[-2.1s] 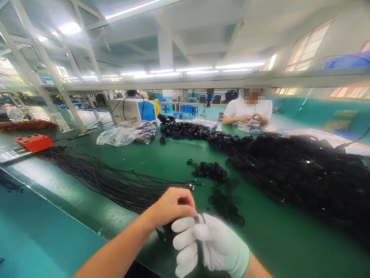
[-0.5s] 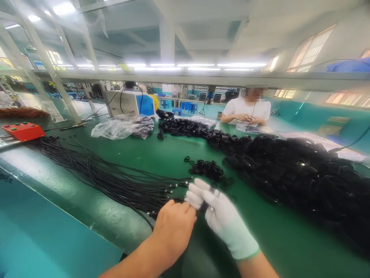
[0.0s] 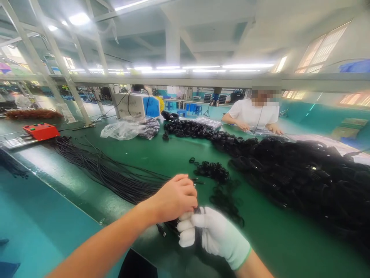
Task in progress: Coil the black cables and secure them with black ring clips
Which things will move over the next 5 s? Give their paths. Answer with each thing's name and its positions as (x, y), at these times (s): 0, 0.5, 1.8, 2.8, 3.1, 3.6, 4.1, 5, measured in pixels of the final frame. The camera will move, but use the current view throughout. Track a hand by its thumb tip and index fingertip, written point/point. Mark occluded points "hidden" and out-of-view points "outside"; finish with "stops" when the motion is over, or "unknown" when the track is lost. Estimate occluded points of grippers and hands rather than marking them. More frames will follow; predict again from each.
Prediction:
black cable: (198, 228) (196, 229) (194, 242) (199, 223) (204, 220) (199, 221) (206, 221) (219, 199)
left hand: (196, 208)/(193, 211) (188, 208)/(191, 213) (194, 228)/(211, 227) (191, 211)/(206, 216) (196, 204)/(203, 201) (195, 208)/(193, 206) (193, 201)/(193, 199) (205, 192)/(203, 196)

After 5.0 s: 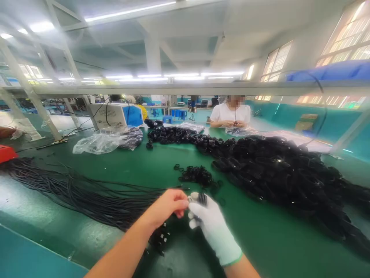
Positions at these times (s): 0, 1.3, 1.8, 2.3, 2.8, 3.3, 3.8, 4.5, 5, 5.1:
black cable: (201, 204) (187, 223) (197, 219) (189, 222) (183, 224) (181, 216) (191, 214) hidden hidden hidden
black ring clip: (188, 202) (191, 238) (186, 216) hidden hidden hidden hidden hidden hidden hidden
left hand: (188, 200)/(186, 204) (187, 247)/(186, 222) (182, 218)/(185, 216) (180, 211)/(193, 209) (180, 214)/(187, 203) (173, 211)/(187, 202) (171, 195)/(173, 190) (145, 209)/(149, 209) (136, 184)/(138, 183) (136, 182)/(139, 182)
right hand: (188, 203)/(193, 196) (178, 232)/(184, 194) (193, 237)/(184, 212) (194, 214)/(179, 222) (189, 204)/(172, 223) (181, 233)/(175, 208) (199, 209)/(181, 210) (230, 160)/(237, 158) (202, 182)/(204, 172) (194, 179)/(195, 170)

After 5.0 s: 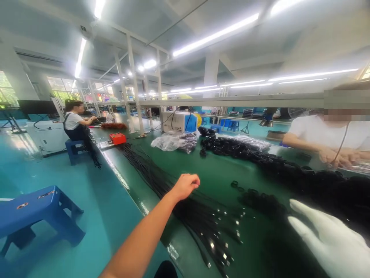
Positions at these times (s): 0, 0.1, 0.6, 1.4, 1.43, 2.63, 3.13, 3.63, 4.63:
black cable: (197, 185) (201, 183) (271, 254) (307, 269) (304, 267) (275, 261) (271, 270) (278, 251) (265, 249)
left hand: (200, 185)/(201, 184) (203, 183)/(205, 184) (259, 230)/(263, 239) outside outside (239, 221)/(239, 232) (260, 259)/(252, 254) (239, 247)/(238, 257) (234, 254)/(235, 267)
right hand: (289, 216)/(288, 203) (282, 207)/(275, 196) (268, 248)/(245, 253) (312, 223)/(292, 218) (303, 225)/(283, 219) (294, 255)/(261, 240) (265, 254)/(246, 245) (287, 234)/(273, 228) (273, 228)/(256, 215)

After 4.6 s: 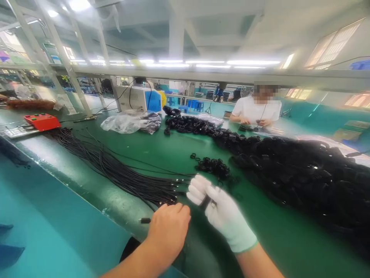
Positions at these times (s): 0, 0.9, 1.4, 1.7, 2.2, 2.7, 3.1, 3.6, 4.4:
black cable: (205, 202) (195, 225) (193, 224) (197, 228) (206, 229) (199, 212) (200, 211) (197, 213) (202, 215)
left hand: (182, 215)/(184, 223) (188, 203)/(190, 204) (190, 217)/(190, 215) (188, 218)/(197, 219) (196, 212)/(209, 217) (191, 202)/(207, 206) (193, 198)/(196, 195) (191, 202)/(193, 198) (191, 213)/(195, 205)
right hand: (210, 185)/(200, 178) (196, 222)/(181, 223) (190, 244)/(182, 265) (192, 255)/(184, 274) (211, 225)/(197, 239) (189, 237)/(183, 202) (198, 208)/(188, 207) (190, 215)/(183, 214) (194, 210)/(188, 210)

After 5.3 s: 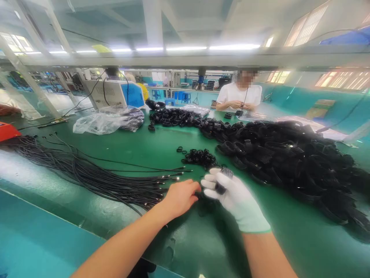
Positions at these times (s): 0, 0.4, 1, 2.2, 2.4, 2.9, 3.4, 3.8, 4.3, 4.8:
black cable: (223, 181) (215, 187) (203, 186) (186, 202) (187, 202) (198, 202) (190, 197) (185, 193) (180, 197) (178, 198)
black ring clip: (199, 195) (187, 194) (190, 190) (188, 219) (188, 216) (187, 198) hidden hidden hidden hidden
left hand: (195, 197)/(198, 195) (183, 195)/(186, 192) (190, 189)/(189, 194) (187, 226)/(193, 198) (184, 223)/(185, 205) (184, 196)/(186, 191) (185, 191)/(195, 180) (179, 180)/(183, 179) (184, 199)/(181, 202) (170, 193)/(183, 187)
right hand: (218, 174)/(214, 171) (208, 179)/(205, 177) (189, 187)/(194, 182) (181, 218)/(179, 189) (182, 213)/(182, 182) (197, 219)/(185, 189) (197, 184)/(181, 195) (182, 202)/(178, 184) (180, 209)/(174, 193) (176, 213)/(170, 196)

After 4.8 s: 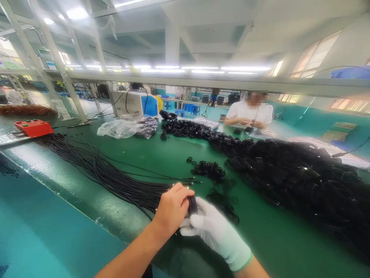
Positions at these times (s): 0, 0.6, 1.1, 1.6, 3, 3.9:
black cable: (191, 205) (221, 186) hidden hidden hidden hidden
black cable: hidden hidden hidden (159, 179) (183, 187) (194, 206)
left hand: (183, 199)/(195, 195) (176, 184)/(175, 182) (165, 202)/(167, 202) (163, 172)/(162, 168) (176, 181)/(180, 185) (188, 203)/(190, 205)
right hand: (191, 218)/(184, 202) (225, 183)/(217, 181) (245, 153)/(252, 149) (240, 152)/(246, 145) (247, 158)/(247, 153) (242, 172)/(238, 172)

